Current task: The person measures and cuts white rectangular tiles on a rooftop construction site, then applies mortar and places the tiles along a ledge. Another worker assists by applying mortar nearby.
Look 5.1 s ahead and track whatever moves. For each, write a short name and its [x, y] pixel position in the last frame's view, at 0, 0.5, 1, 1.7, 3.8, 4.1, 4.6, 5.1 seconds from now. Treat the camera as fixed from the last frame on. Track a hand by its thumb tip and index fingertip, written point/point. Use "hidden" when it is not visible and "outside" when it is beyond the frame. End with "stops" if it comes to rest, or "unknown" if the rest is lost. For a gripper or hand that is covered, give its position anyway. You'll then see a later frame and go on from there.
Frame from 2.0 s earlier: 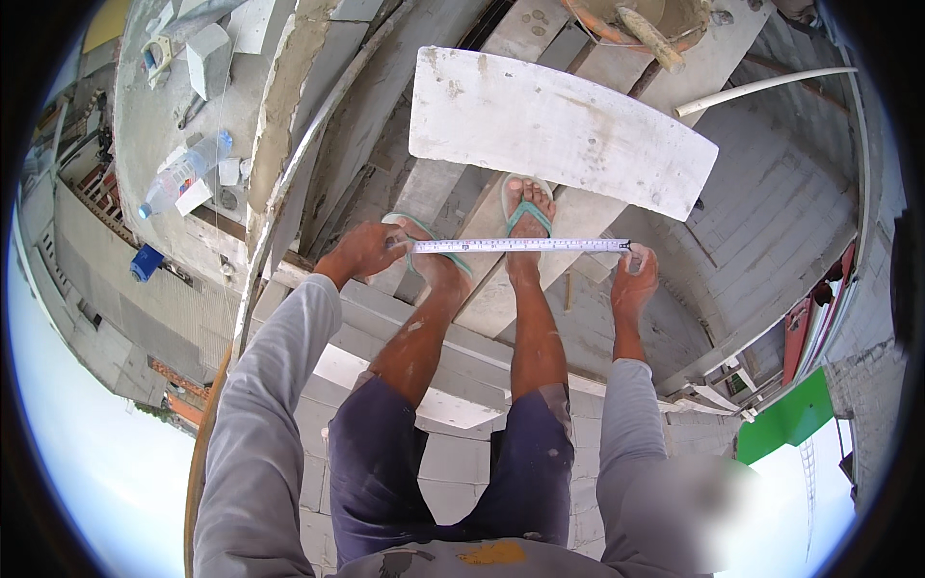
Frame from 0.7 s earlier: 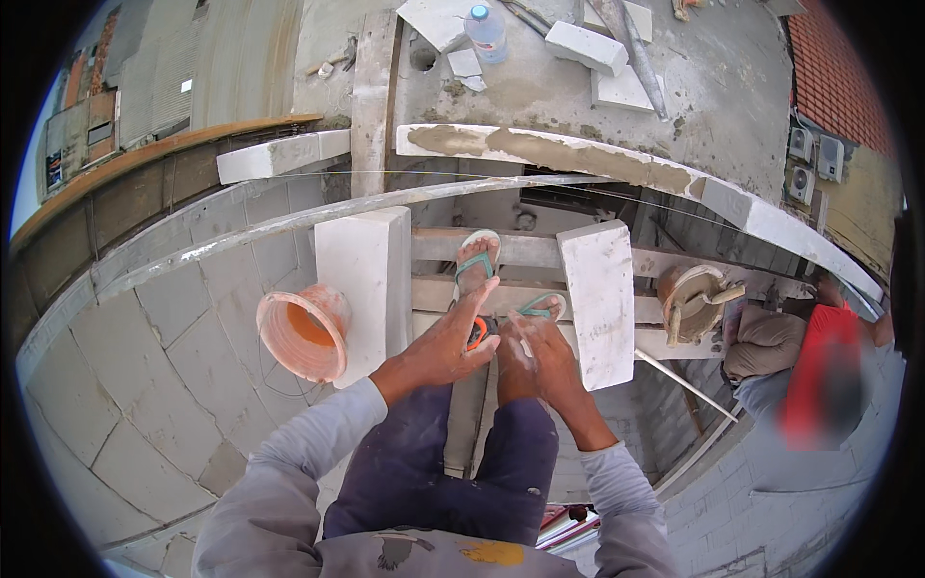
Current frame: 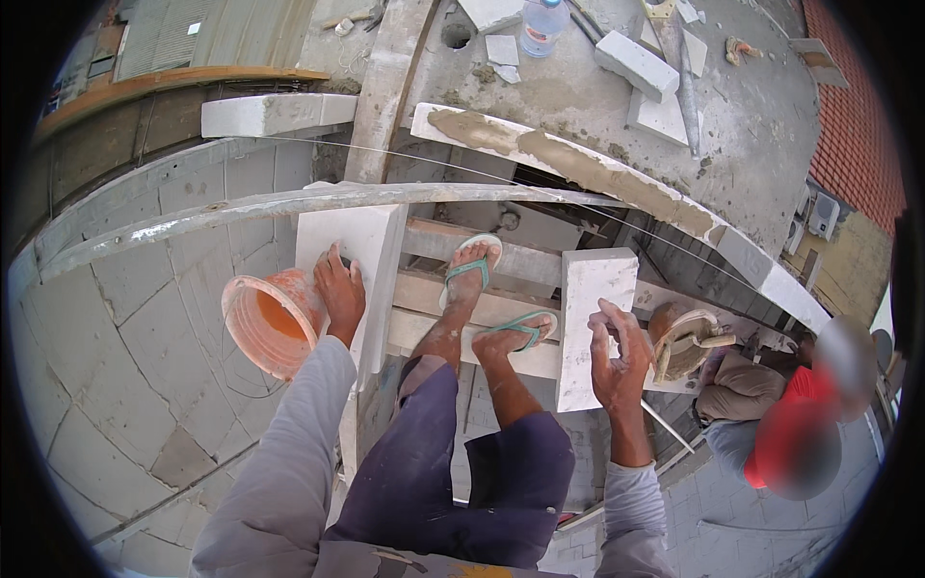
orange and black tape measure: [344, 264] [340, 285] [337, 295] [380, 321] hidden hidden hidden hidden
hand saw with pale handle: [676, 61] [676, 61] [682, 49] hidden [552, 414] [536, 422] [541, 418] [535, 376]
long white rectangular block: [594, 325] [594, 325] [594, 325] [594, 325] [579, 345] [573, 357] [581, 366] [574, 366]
left hand: [353, 265]/[336, 243] [345, 280]/[324, 260] [349, 282]/[322, 264] [458, 353]/[464, 315] [620, 269]/[616, 240] [618, 290]/[626, 262] [586, 370]/[603, 367] [581, 377]/[590, 369]
right hand: [596, 329]/[601, 304] [701, 142]/[710, 138] [703, 149]/[705, 156] unknown

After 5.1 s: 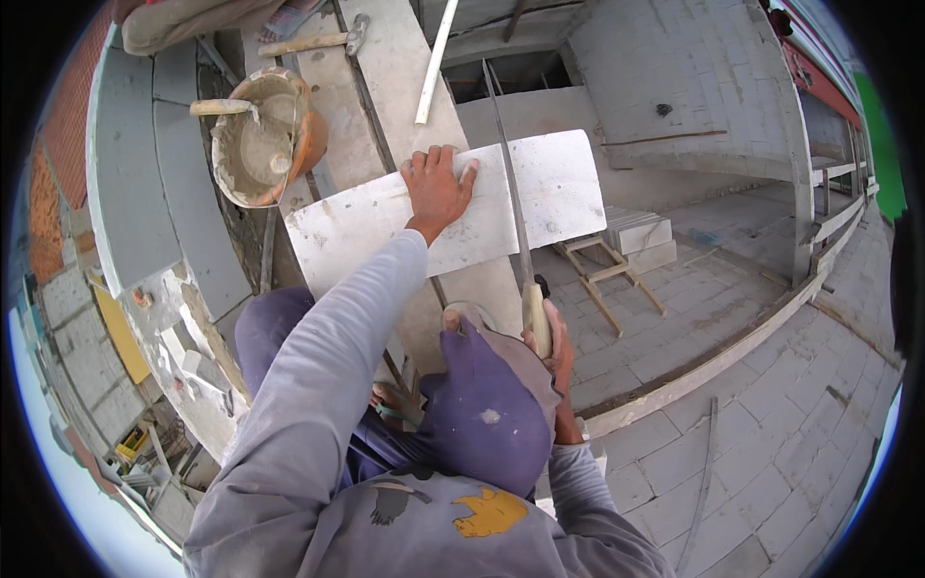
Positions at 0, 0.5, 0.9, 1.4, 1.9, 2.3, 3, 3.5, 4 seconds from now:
hand saw with pale handle: [520, 231] [516, 273] [519, 277] [507, 234] [516, 278] [516, 274] [509, 247] [522, 282] [503, 217]
right hand: [527, 334]/[547, 302] [529, 355]/[543, 327] [540, 362]/[545, 337] [527, 337]/[537, 307] [525, 354]/[536, 326] [527, 352]/[534, 323] [525, 351]/[536, 323] [536, 373]/[551, 340] [519, 324]/[534, 285]

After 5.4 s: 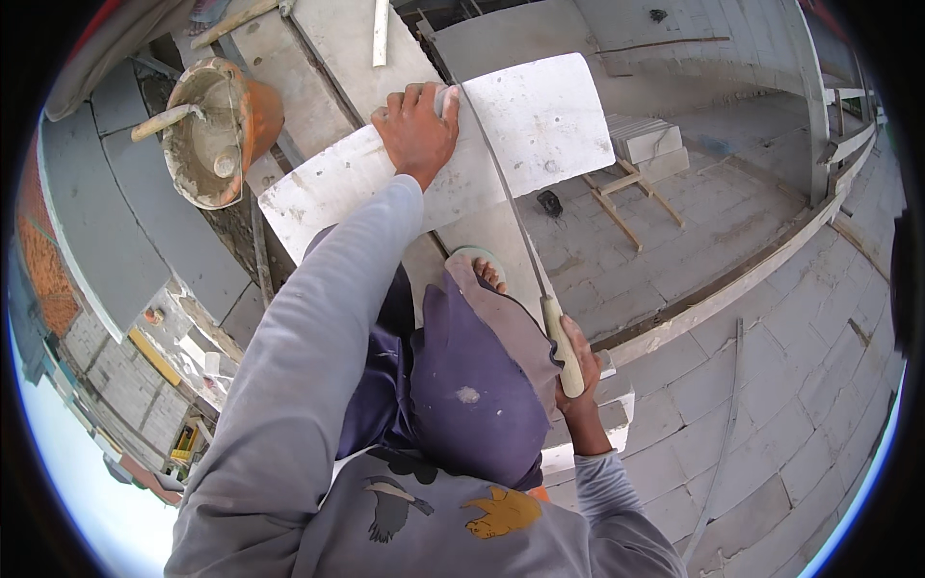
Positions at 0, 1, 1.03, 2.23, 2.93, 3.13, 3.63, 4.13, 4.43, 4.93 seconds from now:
hand saw with pale handle: [526, 243] [520, 227] [532, 257] [531, 263] [513, 214] [535, 254] [514, 198] [506, 178] [533, 277] [520, 220]
left hand: [452, 93]/[435, 89] [444, 102]/[424, 97] [442, 102]/[423, 97] [559, 106]/[543, 77] [555, 102]/[542, 65] [557, 107]/[543, 77] [557, 105]/[543, 75] [560, 97]/[539, 78] [553, 99]/[535, 78] [565, 108]/[543, 80]
right hand: [537, 329]/[559, 291] [544, 334]/[561, 291] [555, 370]/[572, 330] [561, 399]/[565, 361] [539, 318]/[551, 273] [561, 377]/[571, 339] [535, 296]/[548, 257] [525, 263]/[536, 224] [559, 395]/[574, 356] [544, 314]/[550, 281]

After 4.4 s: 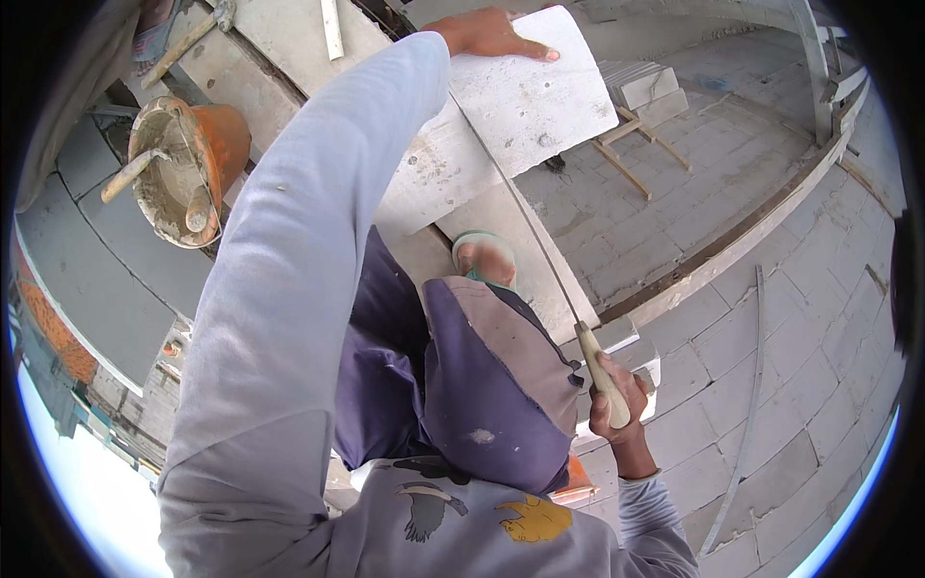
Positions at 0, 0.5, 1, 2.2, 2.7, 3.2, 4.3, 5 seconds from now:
hand saw with pale handle: [549, 267] [529, 205] [526, 203] [533, 194] [524, 179] [669, 164] [774, 398] [768, 304]
short white block offcut: hidden hidden hidden [563, 60] [518, 29] [467, 79] [613, 406] [631, 385]
left hand: [550, 65]/[527, 43] [566, 74]/[535, 44] [549, 51]/[531, 44] [568, 8]/outside outside [358, 60]/[387, 54] [625, 422]/[634, 372] [638, 410]/[649, 370]
right hand: [585, 391]/[599, 350] [564, 305]/[568, 268] [554, 290]/[561, 247] [567, 282]/[565, 243] [572, 241]/[560, 207] [669, 205]/[661, 189] [747, 458]/[755, 439] [762, 396]/[779, 365]

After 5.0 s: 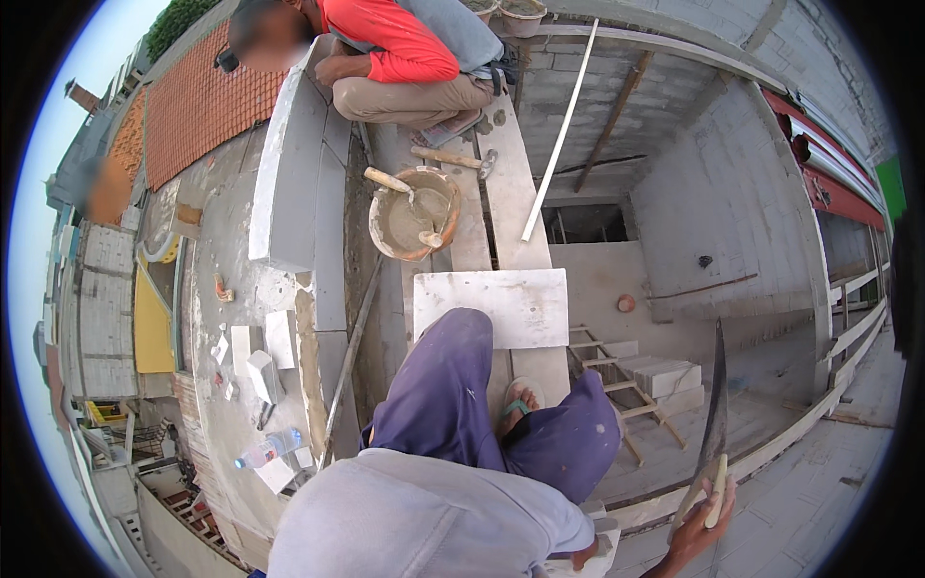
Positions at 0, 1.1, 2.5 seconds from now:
left hand: [591, 570]/[610, 541] [447, 376]/[450, 361] [374, 470]/[371, 459]
right hand: [717, 496]/[731, 479] [551, 226]/[540, 230] [339, 175]/[344, 170]

